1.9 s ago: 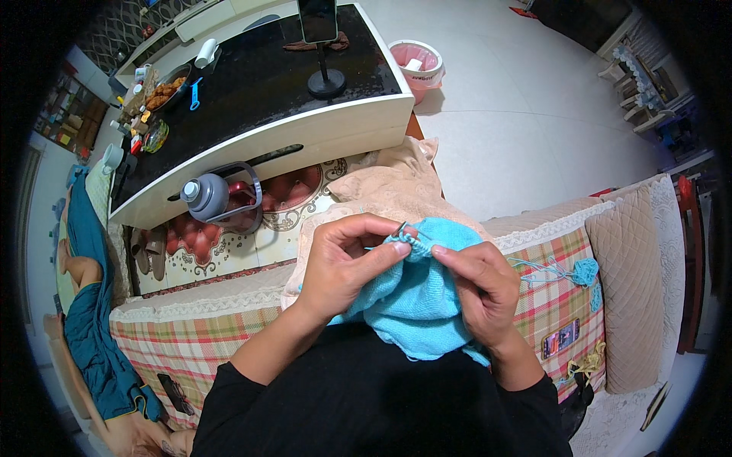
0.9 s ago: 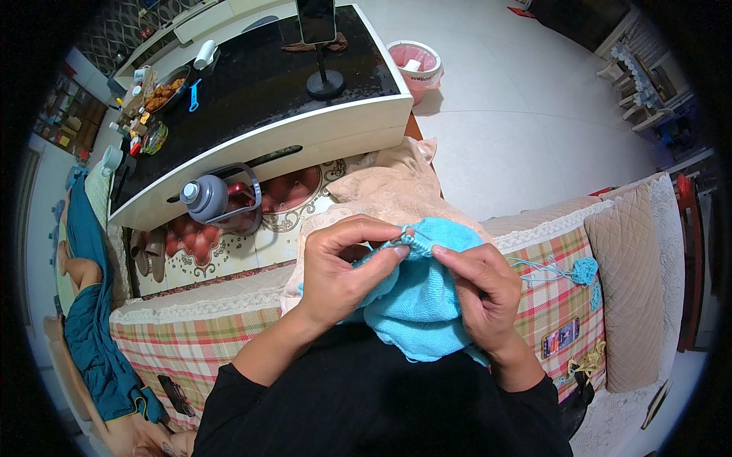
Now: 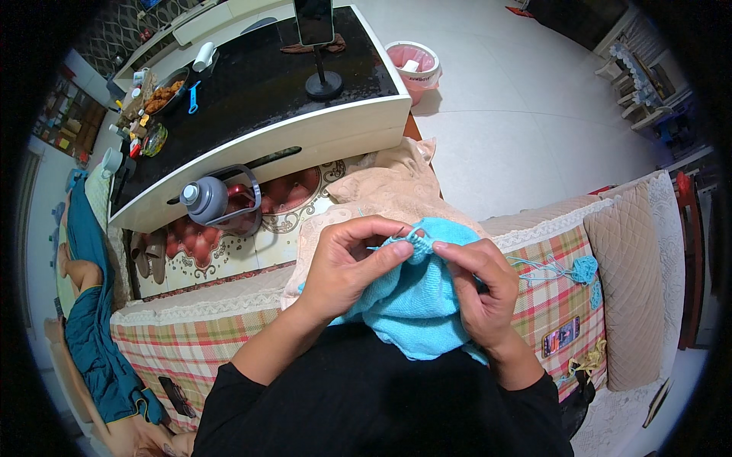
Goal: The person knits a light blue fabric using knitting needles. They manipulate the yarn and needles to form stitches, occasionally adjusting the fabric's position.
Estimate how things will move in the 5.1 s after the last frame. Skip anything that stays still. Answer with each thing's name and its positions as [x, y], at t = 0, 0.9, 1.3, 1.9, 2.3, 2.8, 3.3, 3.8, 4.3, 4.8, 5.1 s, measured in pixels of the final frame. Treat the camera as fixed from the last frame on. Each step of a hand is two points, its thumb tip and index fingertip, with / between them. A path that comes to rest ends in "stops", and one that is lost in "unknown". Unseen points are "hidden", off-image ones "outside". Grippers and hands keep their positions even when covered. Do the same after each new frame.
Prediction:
light blue knitted fabric: [416, 295] [408, 293] [402, 292] [412, 291] [394, 287] [396, 292] [396, 290] [400, 284] [402, 292] stops
circular metal knitting needles: [414, 235] [356, 207] [346, 200] [280, 219] [256, 216] [259, 231] [265, 228] [283, 225] [311, 233] [328, 237] [331, 237]
left hand: [407, 250]/[415, 233] [377, 217]/[382, 233] [359, 203]/[378, 227] [273, 210]/[294, 248] [255, 215]/[270, 238] [261, 225]/[282, 261] [270, 223]/[291, 257] [302, 223]/[321, 257] [337, 236]/[353, 272] [358, 243]/[369, 274] [356, 242]/[374, 264]
right hand: [448, 265]/[439, 246] [442, 270]/[445, 246] [440, 289]/[442, 289] [509, 273]/[506, 265] [458, 310]/[464, 303] [437, 307]/[428, 287] [430, 305]/[432, 293] [419, 294]/[429, 284] [418, 284]/[420, 275] [402, 281]/[409, 272] [410, 281]/[415, 276]

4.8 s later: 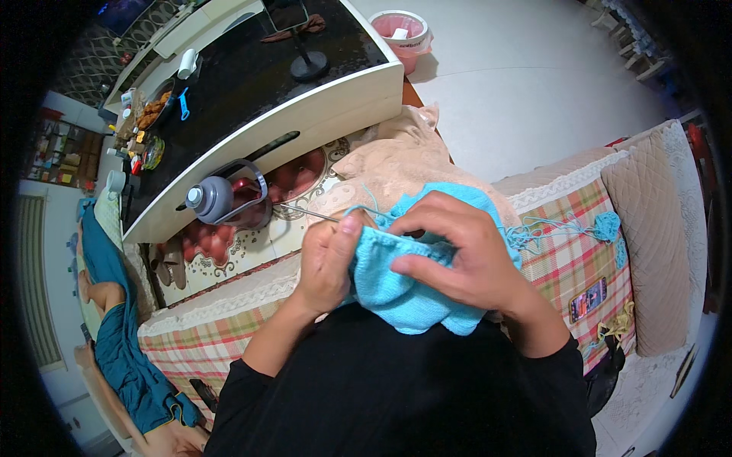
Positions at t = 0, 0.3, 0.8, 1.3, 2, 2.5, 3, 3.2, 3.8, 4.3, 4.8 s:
light blue knitted fabric: [414, 274] [411, 270] [407, 266] [415, 273] [426, 270] [422, 270] [448, 343] [483, 398] [440, 325] [462, 321] [489, 284]
circular metal knitting needles: [320, 216] [325, 216] [345, 204] [350, 210] [371, 225] [367, 221] hidden hidden hidden [483, 216] [541, 206]
left hand: [350, 218]/[371, 250] [349, 217]/[376, 239] [368, 222]/[371, 211] [369, 214]/[390, 235] [390, 232]/[402, 257] [377, 230]/[395, 249] [344, 241]/[350, 219] [363, 255]/[372, 231] [380, 265]/[378, 248] [364, 236]/[369, 240] [385, 245]/[393, 242]
right hand: [405, 254]/[412, 243] [415, 253]/[421, 247] [436, 236]/[428, 228] [439, 252]/[428, 233] [458, 242]/[437, 212] [441, 221]/[438, 201] [423, 256]/[472, 239] [449, 350]/[491, 306] [432, 265]/[423, 254] [479, 253]/[482, 242] [539, 247]/[548, 223]

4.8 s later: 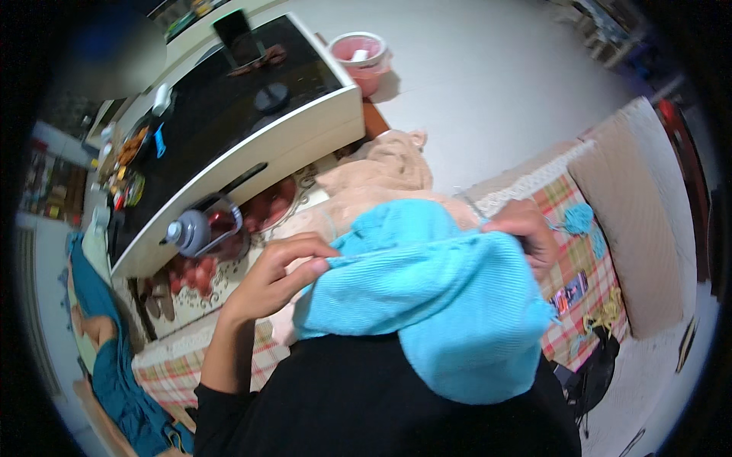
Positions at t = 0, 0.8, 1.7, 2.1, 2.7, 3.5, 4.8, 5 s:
light blue knitted fabric: [429, 291] [404, 299] [402, 292] [404, 294] [404, 296] [402, 293] [408, 293] [409, 293]
circular metal knitting needles: [475, 209] [377, 224] [370, 209] [374, 216] [373, 223] [364, 216] [371, 222] [371, 222]
left hand: [328, 265]/[339, 261] [360, 264]/[370, 255] [360, 231]/[366, 212] [358, 232]/[368, 220] [380, 244]/[380, 233] [372, 235]/[378, 225] [377, 241]/[385, 229] [377, 241]/[385, 229]
right hand: [475, 249]/[483, 225] [383, 269]/[389, 245] [396, 237]/[396, 216] [402, 249]/[400, 221] [385, 242]/[382, 195] [387, 248]/[389, 191] [394, 223]/[367, 154] [480, 192]/[428, 113]

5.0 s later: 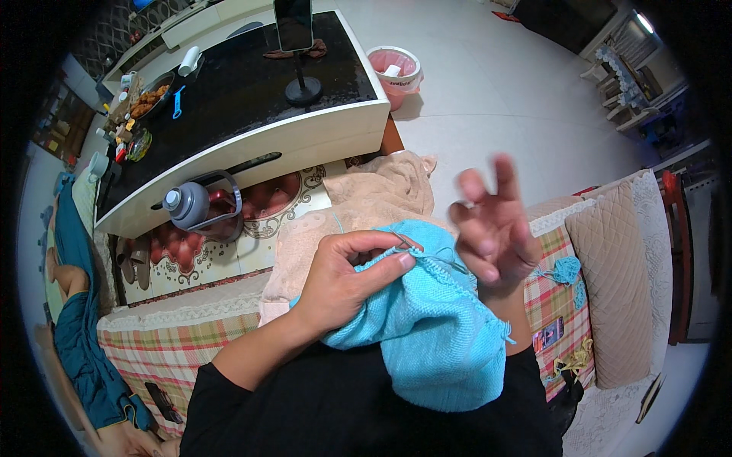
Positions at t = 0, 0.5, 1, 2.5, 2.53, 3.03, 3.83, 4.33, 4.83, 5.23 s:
left hand: [411, 261]/[415, 251] [410, 263]/[416, 255] [410, 257]/[415, 248] [393, 245]/[401, 230] [392, 245]/[400, 229] [390, 242]/[397, 228] [404, 256]/[408, 244] [400, 258]/[408, 244] [415, 265]/[414, 259] [392, 241]/[402, 222]
right hand: [521, 240]/[497, 163] [487, 273]/[505, 202] [428, 270]/[432, 247] [419, 269]/[429, 241] [418, 269]/[429, 241] [421, 282]/[426, 255] [399, 256]/[407, 223] [417, 277]/[425, 250] [405, 254]/[412, 226] [420, 270]/[427, 238]

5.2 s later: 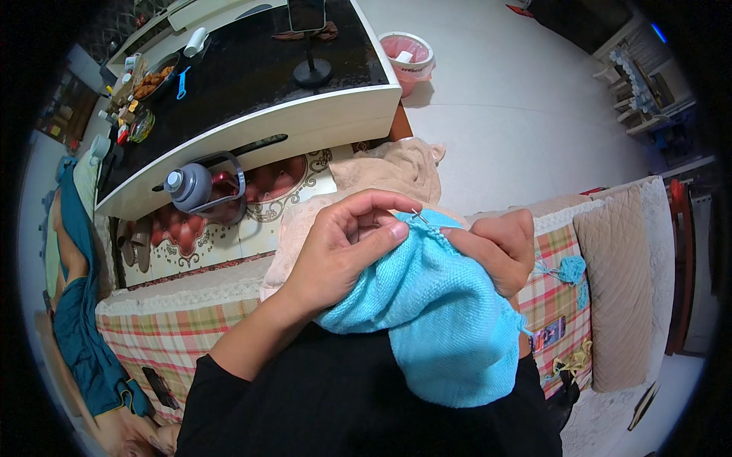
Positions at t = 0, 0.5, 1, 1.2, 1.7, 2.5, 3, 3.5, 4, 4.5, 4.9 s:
circular metal knitting needles: [419, 218] [420, 232] [419, 235] [417, 231] [424, 226] [419, 225] [425, 222] [421, 216] [427, 235] [426, 238] [419, 227]
left hand: [407, 230]/[417, 210] [411, 245]/[421, 237] [406, 232]/[419, 226] [405, 233]/[413, 226] [414, 243]/[420, 232] [406, 228]/[415, 215] [414, 237]/[419, 225] [412, 233]/[415, 214] [415, 242]/[422, 229] [425, 262]/[427, 250] [409, 233]/[420, 217]
right hand: [433, 262]/[444, 229] [433, 265]/[442, 235] [433, 274]/[437, 240] [437, 277]/[438, 245] [426, 244]/[433, 223] [430, 272]/[440, 239] [432, 253]/[443, 228] [431, 253]/[443, 224] [426, 269]/[438, 243] [413, 253]/[412, 219] [435, 266]/[442, 233]

